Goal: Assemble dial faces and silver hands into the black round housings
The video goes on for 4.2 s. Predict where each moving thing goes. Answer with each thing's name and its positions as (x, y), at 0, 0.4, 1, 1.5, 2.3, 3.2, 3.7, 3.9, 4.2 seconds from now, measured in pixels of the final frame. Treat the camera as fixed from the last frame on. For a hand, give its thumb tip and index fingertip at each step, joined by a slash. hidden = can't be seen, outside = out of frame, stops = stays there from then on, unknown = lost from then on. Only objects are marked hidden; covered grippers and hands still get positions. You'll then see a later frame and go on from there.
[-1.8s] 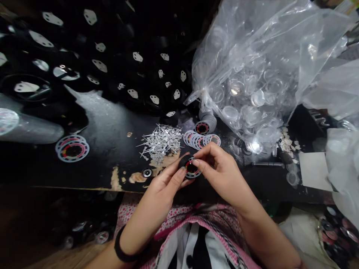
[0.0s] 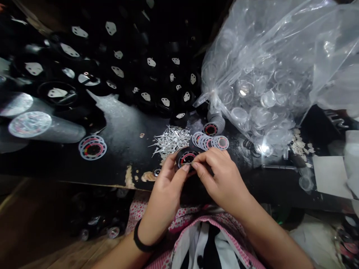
black round housing: (187, 158) (187, 161) (182, 168) (213, 174) (211, 174) (205, 169) (203, 167) (205, 166) (198, 162)
red and black dial face: (187, 159) (190, 163) (182, 167) (213, 173) (211, 174) (205, 169) (205, 169) (205, 166) (199, 168)
silver pointer hand: (189, 164) (189, 166) (184, 168) (212, 173) hidden (204, 168) (205, 169) hidden hidden
thin metal tool: (278, 167) (278, 167) (278, 167) (245, 171) hidden (278, 164) (282, 164) stops
left hand: (189, 161)/(187, 152) (192, 166)/(187, 158) (187, 166)/(183, 158) (208, 170)/(214, 170) (213, 172)/(212, 170) (199, 164)/(205, 162) (201, 167)/(202, 157) (202, 165)/(204, 159) (199, 167)/(196, 156)
right hand: (194, 163)/(193, 168) (195, 165)/(197, 172) (215, 171)/(226, 183) (266, 165)/(267, 165) unknown

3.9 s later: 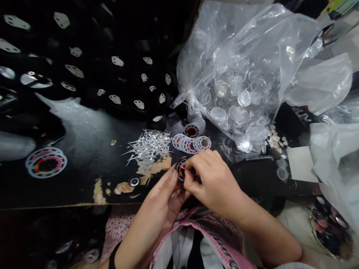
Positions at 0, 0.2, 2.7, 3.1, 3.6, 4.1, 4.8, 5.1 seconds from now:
black smartphone: hidden hidden hidden hidden outside (78, 133) (201, 136) (198, 133)
left hand: (180, 169)/(184, 163) (178, 171)/(176, 160) (84, 63)/(84, 54) outside outside unknown
right hand: (189, 169)/(187, 175) (190, 165)/(189, 168) (119, 80)/(138, 46) (116, 62)/(120, 45) (100, 141)/(94, 140) (114, 208)/(109, 142) (203, 195)/(198, 191) (224, 193)/(213, 191)

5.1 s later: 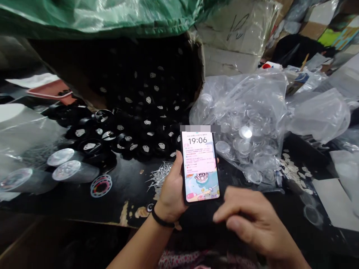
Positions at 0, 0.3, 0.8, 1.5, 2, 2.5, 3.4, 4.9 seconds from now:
black smartphone: (200, 165) (199, 165) (199, 166) (199, 168) (198, 167) (193, 165) (193, 166) (208, 175)
left hand: (181, 151)/(210, 153) (181, 154)/(206, 152) (184, 157)/(205, 155) (184, 158)/(203, 156) (182, 157)/(202, 156) (176, 156)/(199, 152) (177, 155)/(200, 153) (196, 165)/(213, 166)
right hand: (216, 220)/(210, 220) (206, 195)/(201, 193) (209, 183)/(204, 172) (215, 181)/(209, 176) (217, 183)/(211, 181) (212, 196)/(206, 196) (213, 190)/(205, 190) (216, 173)/(220, 153)

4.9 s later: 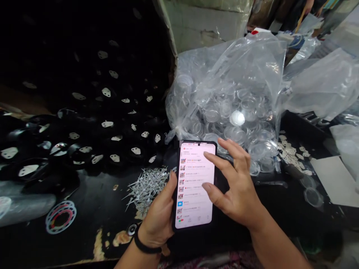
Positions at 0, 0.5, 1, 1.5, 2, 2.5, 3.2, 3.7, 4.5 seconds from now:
black smartphone: (195, 185) (191, 181) (185, 178) (184, 177) stops
left hand: (180, 172)/(201, 172) (173, 168)/(197, 168) (166, 164)/(187, 154) (165, 165)/(189, 156) (163, 166)/(187, 155) (160, 165)/(180, 153) stops
right hand: (205, 181)/(208, 153) (205, 197)/(197, 185) (198, 205)/(191, 192) (200, 216)/(203, 218) (198, 203)/(192, 196) (200, 199)/(191, 188) (200, 200)/(191, 197) (199, 200)/(190, 197) (199, 197)/(190, 190)

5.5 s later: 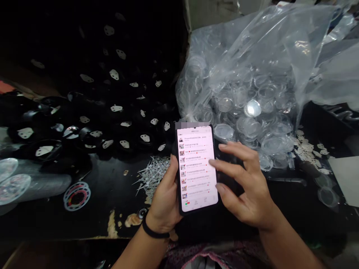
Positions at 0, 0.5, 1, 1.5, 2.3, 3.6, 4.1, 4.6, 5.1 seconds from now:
black smartphone: (197, 168) (209, 176) (194, 163) (190, 161) (191, 162) (209, 173) (205, 173) (188, 161) (189, 161)
left hand: (178, 153)/(205, 151) (193, 162)/(215, 164) (174, 152)/(196, 141) (169, 151)/(195, 142) (168, 150)/(196, 142) (193, 162)/(214, 161) (189, 160)/(210, 151) (165, 151)/(190, 141) (164, 151)/(195, 143)
right hand: (219, 186)/(210, 172) (224, 166)/(230, 138) (217, 188)/(210, 184) (212, 201)/(208, 201) (207, 200)/(197, 188) (216, 176)/(218, 150) (218, 180)/(219, 151) (214, 191)/(208, 186) (202, 213)/(194, 207)

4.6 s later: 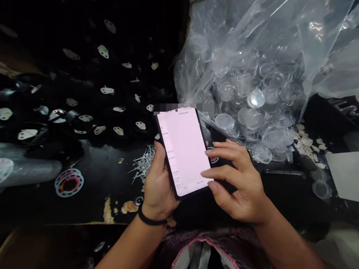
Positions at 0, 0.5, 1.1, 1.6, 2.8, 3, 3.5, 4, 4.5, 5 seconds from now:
left hand: (160, 140)/(187, 130) (158, 140)/(192, 133) (156, 140)/(190, 131) (159, 139)/(189, 131) (161, 140)/(187, 130) (160, 140)/(187, 130) (158, 140)/(186, 130) (164, 140)/(190, 130) (160, 140)/(188, 130) (165, 141)/(195, 136)
right hand: (211, 182)/(205, 177) (197, 203)/(190, 197) (206, 189)/(200, 187) (202, 182)/(194, 171) (201, 182)/(195, 173) (199, 187)/(192, 178) (202, 185)/(195, 178) (192, 195)/(184, 174) (196, 190)/(191, 181) (194, 193)/(186, 177)

